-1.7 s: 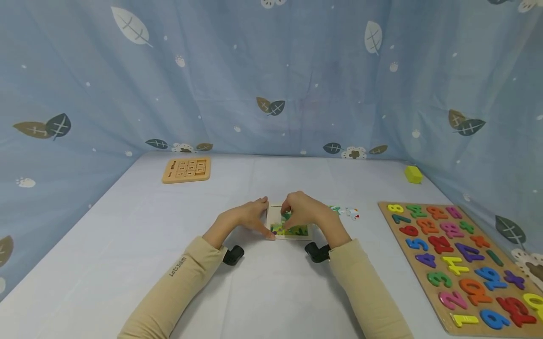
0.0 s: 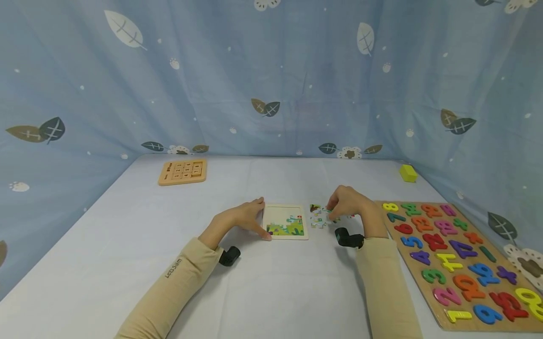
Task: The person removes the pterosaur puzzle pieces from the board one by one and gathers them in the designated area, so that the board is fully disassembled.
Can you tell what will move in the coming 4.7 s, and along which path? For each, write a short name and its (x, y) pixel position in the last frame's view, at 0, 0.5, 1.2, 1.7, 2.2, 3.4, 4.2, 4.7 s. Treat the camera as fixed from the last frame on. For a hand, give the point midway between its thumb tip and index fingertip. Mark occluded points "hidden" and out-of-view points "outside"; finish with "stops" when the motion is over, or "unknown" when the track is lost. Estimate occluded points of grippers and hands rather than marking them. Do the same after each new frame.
right hand: (328, 216) (330, 220) (331, 220) (327, 218) (307, 216) (290, 224) (293, 219) (299, 217)

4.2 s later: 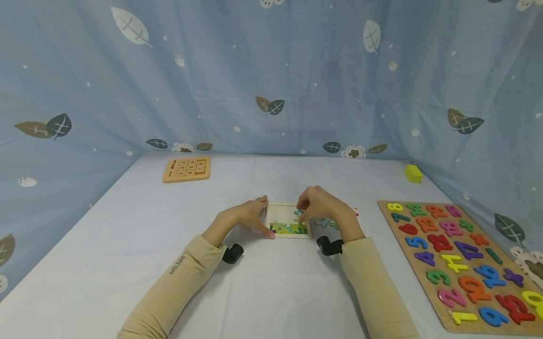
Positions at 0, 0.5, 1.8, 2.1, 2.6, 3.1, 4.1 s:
pale blue puzzle piece with red spot: (300, 213) (306, 212) (330, 210) (340, 209) (349, 213) (350, 221) (352, 224)
right hand: (297, 218) (303, 216) (327, 214) (338, 212) (348, 218) stops

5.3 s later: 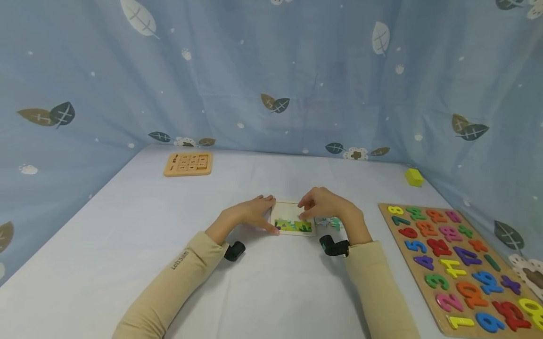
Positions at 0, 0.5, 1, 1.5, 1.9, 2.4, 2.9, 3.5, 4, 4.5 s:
green corner puzzle piece with purple spot: (281, 224) (279, 224) (280, 223) (281, 223) (281, 222) (284, 221) (289, 220) (301, 219) (313, 222) (319, 228)
right hand: (297, 214) (276, 232) (276, 230) (277, 229) (277, 229) (279, 226) (286, 225) (298, 225) (312, 226) (319, 233)

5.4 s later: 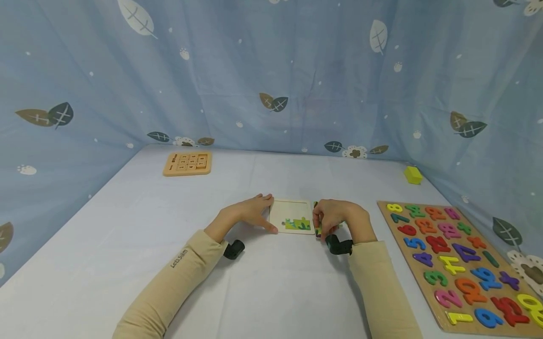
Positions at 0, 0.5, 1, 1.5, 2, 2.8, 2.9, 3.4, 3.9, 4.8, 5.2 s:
yellow-green edge puzzle piece: (292, 224) (292, 224) (292, 224) (292, 224) (288, 221) (289, 219) (289, 219) (290, 216) (293, 213) (319, 221) (329, 227)
right hand: (319, 237) (319, 235) (310, 225) (292, 223) (285, 224) (284, 224) (285, 224) (288, 221) (291, 217) (318, 229) (327, 231)

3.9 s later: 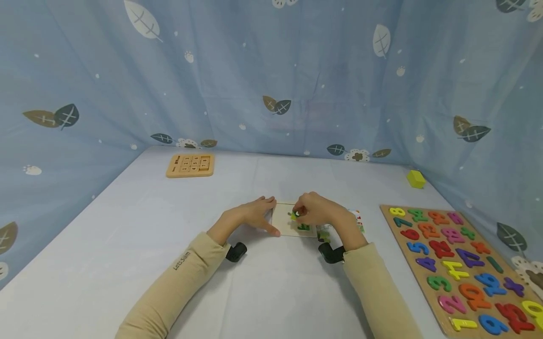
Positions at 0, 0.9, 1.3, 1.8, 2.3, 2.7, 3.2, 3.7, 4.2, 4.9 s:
yellow-green edge puzzle piece: (295, 216) (321, 224) (332, 230) (339, 236) (340, 238) stops
right hand: (293, 219) (321, 231) (330, 233) (339, 242) (338, 243) (337, 245) (337, 245) (325, 233) (294, 231) (297, 233)

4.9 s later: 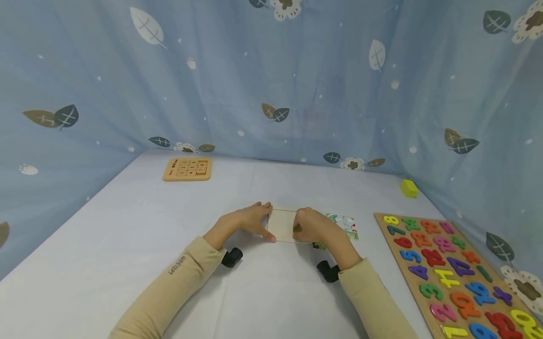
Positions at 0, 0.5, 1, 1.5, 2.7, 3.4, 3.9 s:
green corner puzzle piece with dark leaves: (298, 229) (297, 229) (297, 228) (300, 227) (322, 222) (351, 234) (353, 241)
right hand: (293, 238) (291, 236) (299, 236) (293, 235) (315, 232) (344, 245) (347, 252)

